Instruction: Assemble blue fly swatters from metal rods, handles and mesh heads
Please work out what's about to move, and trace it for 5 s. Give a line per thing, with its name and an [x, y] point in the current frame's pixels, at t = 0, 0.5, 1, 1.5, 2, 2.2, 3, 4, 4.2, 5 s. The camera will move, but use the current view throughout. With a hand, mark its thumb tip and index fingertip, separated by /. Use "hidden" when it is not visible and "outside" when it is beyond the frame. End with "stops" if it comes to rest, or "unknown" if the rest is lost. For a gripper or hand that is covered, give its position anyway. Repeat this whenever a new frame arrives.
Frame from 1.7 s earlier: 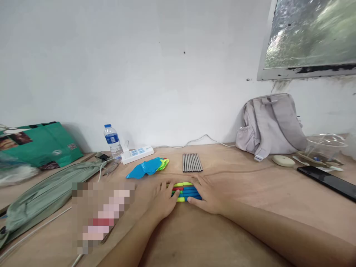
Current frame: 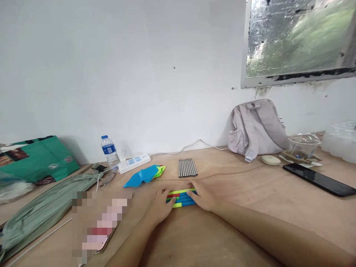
telescopic metal rod: [195, 167] [195, 167] [195, 167] [194, 167] [200, 166] [210, 166] [203, 177] [203, 181] [202, 182] [206, 193]
blue mesh swatter head: [147, 174] [147, 174] [147, 174] [147, 173] [150, 173] [147, 173] [152, 188] [158, 191] [157, 191] [161, 194]
left hand: [174, 197]/[174, 191] [174, 194]/[175, 192] [164, 185]/[166, 181] [149, 184]/[152, 171] [150, 182]/[156, 177] [147, 176]/[150, 171] [178, 186]/[178, 182] [189, 191]/[186, 188] [188, 191]/[184, 191] [191, 211]/[187, 200]
right hand: [189, 192]/[186, 186] [197, 177]/[195, 180] [202, 177]/[196, 173] [198, 177]/[195, 174] [208, 172]/[206, 171] [219, 166]/[215, 165] [222, 169]/[218, 174] [223, 169]/[218, 175] [222, 170]/[218, 176] [214, 194]/[220, 199]

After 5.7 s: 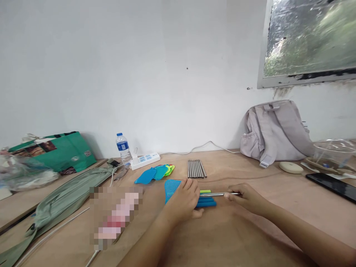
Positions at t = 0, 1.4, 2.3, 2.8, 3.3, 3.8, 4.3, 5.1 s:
telescopic metal rod: [217, 194] [189, 178] [190, 179] [196, 181] [207, 188] [205, 184] [210, 192] [212, 199]
blue mesh swatter head: [171, 189] [150, 184] [153, 181] [156, 179] [167, 183] [159, 190] [164, 191] [170, 201]
blue plastic handle: [206, 205] [204, 204] [211, 214] [219, 192] [233, 179] [229, 185] [229, 194] [229, 199]
left hand: [204, 211]/[197, 191] [185, 181]/[184, 178] [184, 183]/[187, 179] [185, 184]/[188, 174] [191, 187]/[197, 185] [190, 187]/[196, 185] [200, 195]/[203, 192] [209, 202]/[206, 205]
right hand: [225, 198]/[233, 203] [217, 208]/[212, 205] [221, 208]/[215, 208] [226, 184]/[227, 193] [231, 179]/[230, 184] [227, 188]/[220, 182] [224, 197]/[221, 193] [222, 204]/[224, 198]

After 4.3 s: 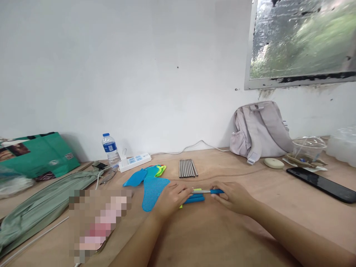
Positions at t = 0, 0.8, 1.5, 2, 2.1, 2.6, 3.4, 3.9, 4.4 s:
telescopic metal rod: [200, 191] [203, 198] [225, 169] [234, 168] [235, 167] [226, 174] [215, 203] [216, 206] [216, 209]
blue mesh swatter head: [154, 193] [160, 203] [217, 134] [249, 134] [255, 131] [238, 147] [241, 188] [241, 192] [243, 196]
blue plastic handle: [219, 191] [218, 196] [229, 193] [228, 188] [228, 185] [217, 196] [197, 215] [198, 217] [199, 219]
left hand: [191, 195]/[194, 191] [200, 201]/[196, 204] [202, 201]/[206, 193] [219, 205]/[214, 188] [233, 207]/[223, 187] [220, 200]/[221, 209] [198, 219]/[199, 218] [198, 221]/[200, 220] [199, 223]/[200, 222]
right hand: [214, 195]/[212, 191] [212, 202]/[215, 196] [221, 176]/[221, 176] [235, 149]/[233, 150] [240, 141]/[237, 147] [240, 146]/[233, 147] [237, 194]/[230, 194] [236, 197]/[232, 199] [238, 202]/[233, 201]

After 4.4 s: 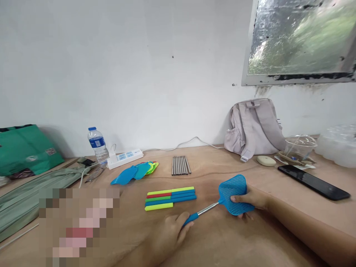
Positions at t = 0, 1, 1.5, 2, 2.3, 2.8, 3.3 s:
telescopic metal rod: [208, 208] [212, 181] [217, 182] [217, 192] [225, 172] [224, 177] [226, 177]
blue mesh swatter head: [235, 195] [234, 158] [231, 154] [226, 159] [234, 138] [229, 143] [235, 144]
blue plastic handle: [190, 220] [201, 196] [206, 210] [211, 227] [220, 192] stops
left hand: [189, 224]/[190, 222] [198, 200]/[199, 194] [210, 194]/[215, 190] unknown
right hand: [230, 201]/[225, 200] [228, 178]/[222, 174] [215, 167]/[223, 171] [212, 172]/[220, 175] [216, 161]/[225, 164] [215, 163]/[226, 172] [218, 164]/[227, 173]

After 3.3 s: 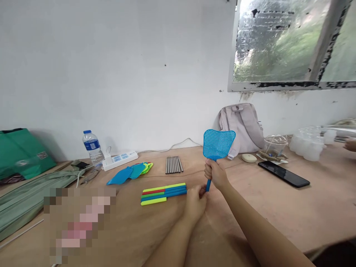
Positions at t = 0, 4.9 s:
telescopic metal rod: [211, 171] [181, 184]
blue mesh swatter head: [218, 144] [261, 153]
blue plastic handle: [208, 185] [95, 218]
right hand: [205, 161]/[212, 168] [253, 153]/[249, 153]

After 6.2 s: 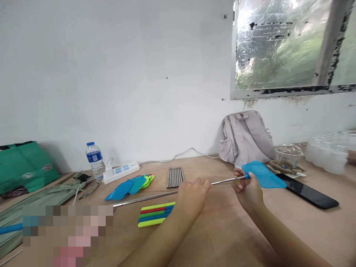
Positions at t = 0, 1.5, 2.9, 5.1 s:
telescopic metal rod: [159, 196] [208, 184] [205, 186] hidden
blue mesh swatter head: [264, 176] [289, 180] [300, 179] hidden
blue plastic handle: [14, 228] [115, 194] [131, 197] hidden
left hand: [200, 189]/[204, 188] [150, 191]/[149, 189] [133, 197]/[131, 200] unknown
right hand: [247, 172]/[239, 171] [249, 173]/[252, 179] [265, 173]/[266, 180] unknown

